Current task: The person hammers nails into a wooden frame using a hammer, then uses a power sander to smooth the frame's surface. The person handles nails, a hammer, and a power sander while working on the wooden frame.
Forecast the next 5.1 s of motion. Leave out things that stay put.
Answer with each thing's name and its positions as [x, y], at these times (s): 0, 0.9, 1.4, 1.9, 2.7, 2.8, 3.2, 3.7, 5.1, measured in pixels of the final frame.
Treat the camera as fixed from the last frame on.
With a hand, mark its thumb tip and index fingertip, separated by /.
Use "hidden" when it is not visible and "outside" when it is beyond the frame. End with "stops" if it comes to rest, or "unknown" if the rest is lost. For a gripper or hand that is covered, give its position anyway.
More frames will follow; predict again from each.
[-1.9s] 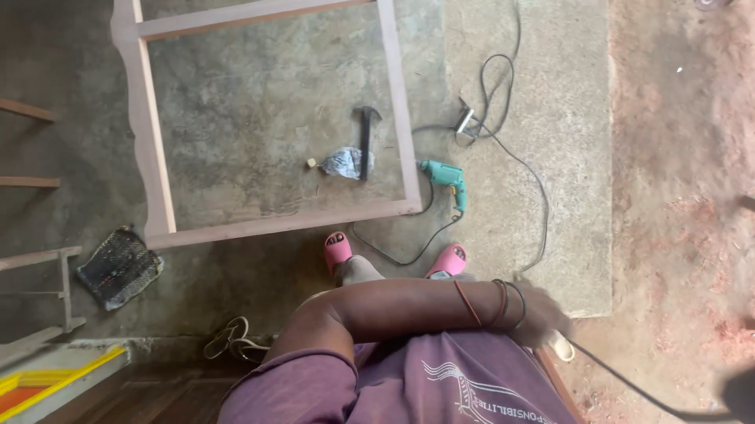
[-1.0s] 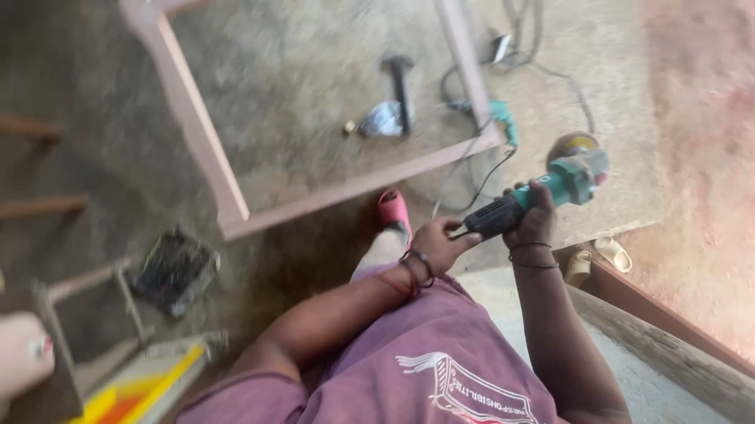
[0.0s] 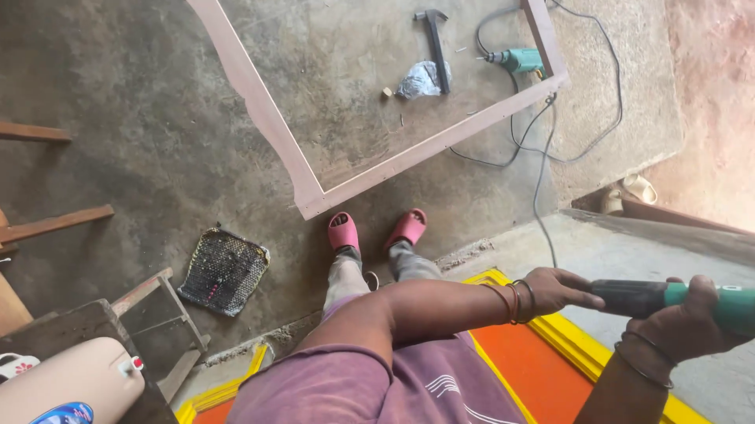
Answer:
green and grey power sander with yellow disc: [717, 305] [348, 218] [332, 219] [328, 218] [341, 217] [346, 215] [370, 205] [360, 211] [405, 193]
left hand: [598, 304]/[591, 292] [376, 265]/[352, 234] [357, 257]/[340, 237] [355, 256]/[335, 240] [368, 252]/[349, 233] [374, 253]/[357, 232] [389, 241]/[368, 218] [384, 248]/[368, 228] [418, 230]/[410, 212]
right hand: [689, 293]/[750, 294] [341, 242]/[347, 228] [326, 242]/[334, 229] [322, 241]/[329, 226] [333, 239]/[340, 225] [337, 236]/[345, 223] [362, 228]/[366, 215] [352, 231]/[358, 219] [395, 214]/[402, 204]

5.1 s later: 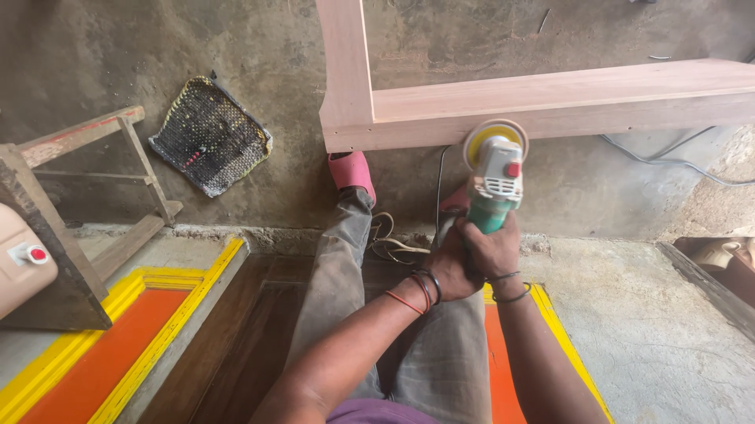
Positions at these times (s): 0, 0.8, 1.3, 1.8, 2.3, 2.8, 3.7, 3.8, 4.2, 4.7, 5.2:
green and grey power sander with yellow disc: [495, 192] [376, 189] [424, 194] [428, 192] [408, 181] [483, 188] [625, 184] [645, 184] [568, 186] [417, 179] [464, 178]
left hand: [485, 265]/[487, 227] [403, 266]/[399, 234] [436, 266]/[429, 221] [439, 268]/[436, 229] [437, 261]/[418, 218] [483, 270]/[494, 237] [596, 264]/[613, 232] [609, 266]/[625, 229] [558, 271]/[573, 247] [454, 265]/[452, 230] [490, 260]/[480, 218]
right hand: [463, 222]/[480, 205] [357, 222]/[378, 194] [399, 226]/[419, 204] [405, 223]/[429, 200] [393, 213]/[414, 189] [463, 219]/[483, 197] [595, 210]/[610, 196] [613, 211]/[626, 200] [549, 218]/[570, 195] [409, 216]/[430, 191] [452, 212]/[470, 189]

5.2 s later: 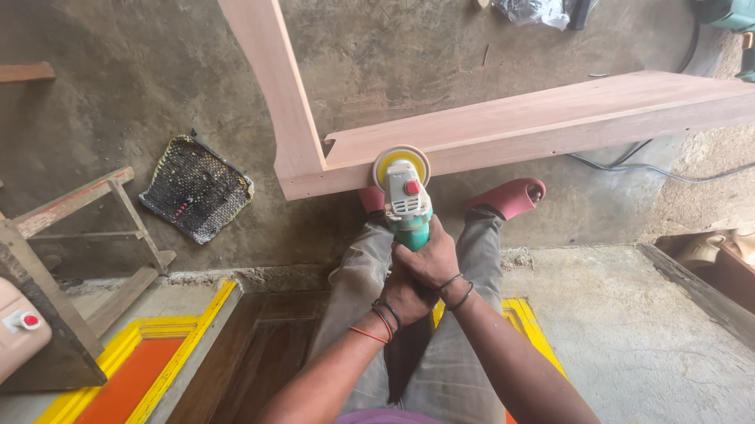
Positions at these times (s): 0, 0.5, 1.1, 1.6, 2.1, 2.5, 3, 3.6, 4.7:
green and grey power sander with yellow disc: [408, 211] [481, 203] [562, 194] [611, 187] [664, 183] [531, 196] [575, 187] [660, 180] outside
left hand: [442, 284]/[429, 246] [501, 278]/[498, 236] [572, 265]/[584, 220] [621, 258]/[635, 229] [661, 260]/[671, 221] [566, 278]/[564, 254] [605, 268]/[604, 241] [682, 260]/[674, 227] [734, 258]/outside
right hand: [397, 243]/[414, 220] [469, 234]/[485, 210] [544, 223]/[557, 199] [588, 217]/[598, 197] [636, 212]/[647, 195] [542, 227]/[556, 210] [578, 218]/[593, 202] [655, 209]/[663, 187] [740, 200]/[752, 183]

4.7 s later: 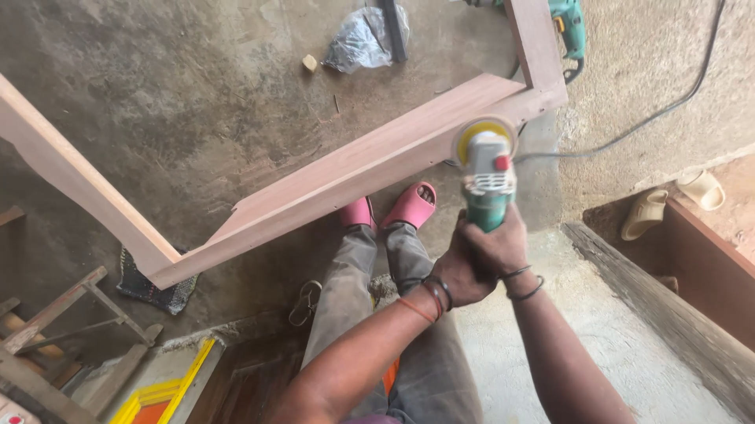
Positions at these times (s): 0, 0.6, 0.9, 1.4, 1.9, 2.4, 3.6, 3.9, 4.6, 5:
green and grey power sander with yellow disc: [488, 188] [392, 220] [416, 213] [449, 195] [493, 179] [541, 163] [477, 181] [500, 167] [579, 146] [619, 133]
left hand: [495, 267]/[508, 241] [453, 283]/[451, 262] [475, 273]/[474, 255] [500, 260]/[498, 236] [538, 250]/[537, 224] [581, 235]/[572, 194] [536, 245]/[526, 217] [554, 239]/[542, 211] [612, 227]/[614, 198] [639, 216]/[643, 195]
right hand: [465, 222]/[487, 199] [394, 255]/[410, 230] [419, 248]/[433, 224] [447, 229]/[464, 207] [492, 215]/[498, 186] [534, 200]/[541, 167] [482, 218]/[495, 193] [505, 203]/[515, 174] [576, 182]/[579, 155] [603, 171]/[610, 150]

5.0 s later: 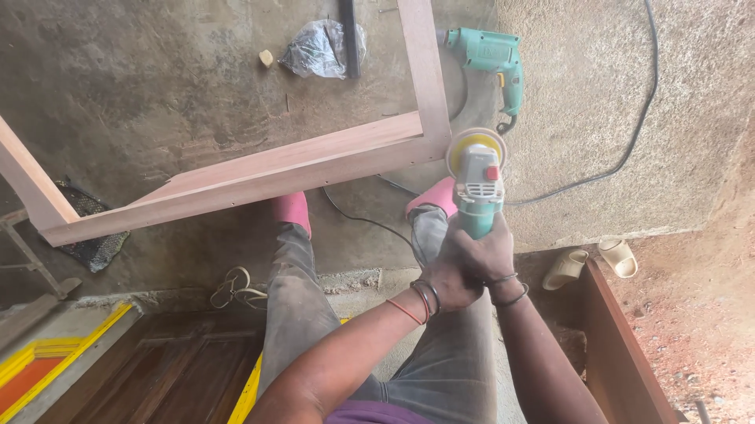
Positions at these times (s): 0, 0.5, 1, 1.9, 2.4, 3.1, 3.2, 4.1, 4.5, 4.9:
green and grey power sander with yellow disc: [479, 196] [408, 204] [362, 207] [451, 192] [464, 193] [359, 209] [369, 207] [437, 195] [469, 193] [420, 201]
left hand: [481, 274]/[490, 255] [436, 283]/[441, 258] [406, 282]/[402, 256] [464, 275]/[470, 254] [466, 272]/[471, 236] [405, 283]/[397, 258] [413, 283]/[408, 258] [454, 277]/[459, 251] [472, 275]/[477, 251] [444, 281]/[450, 258]
right hand: [455, 227]/[471, 208] [395, 238]/[414, 209] [355, 242]/[377, 222] [432, 225]/[448, 202] [438, 225]/[459, 206] [352, 243]/[373, 222] [360, 241]/[381, 220] [420, 228]/[435, 202] [448, 225]/[465, 205] [406, 235]/[424, 206]

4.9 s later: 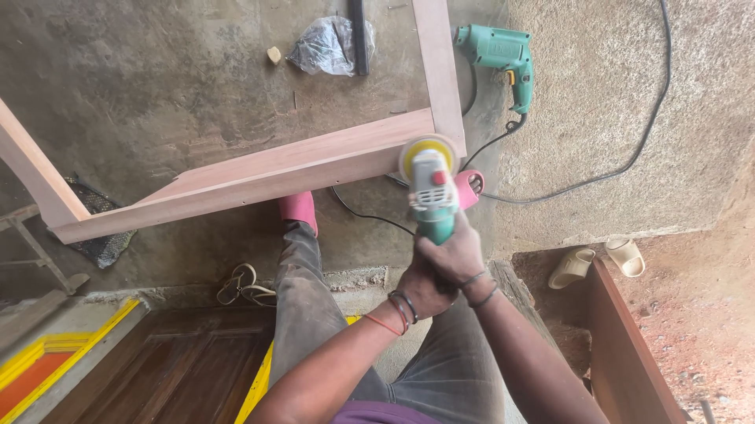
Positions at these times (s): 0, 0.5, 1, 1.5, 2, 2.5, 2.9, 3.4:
green and grey power sander with yellow disc: [433, 201] [438, 197] [490, 195] [442, 193] [485, 193] [393, 216] [415, 209] [478, 198]
left hand: [456, 281]/[462, 258] [460, 277]/[466, 250] [489, 276]/[488, 245] [460, 275]/[462, 240] [487, 270]/[484, 222] [429, 292]/[432, 267] [440, 286]/[445, 257] [486, 278]/[489, 245]
right hand: [420, 235]/[438, 206] [424, 231]/[440, 201] [464, 226]/[480, 208] [425, 228]/[440, 199] [458, 223]/[476, 205] [385, 251]/[407, 231] [402, 241]/[422, 218] [457, 229]/[475, 208]

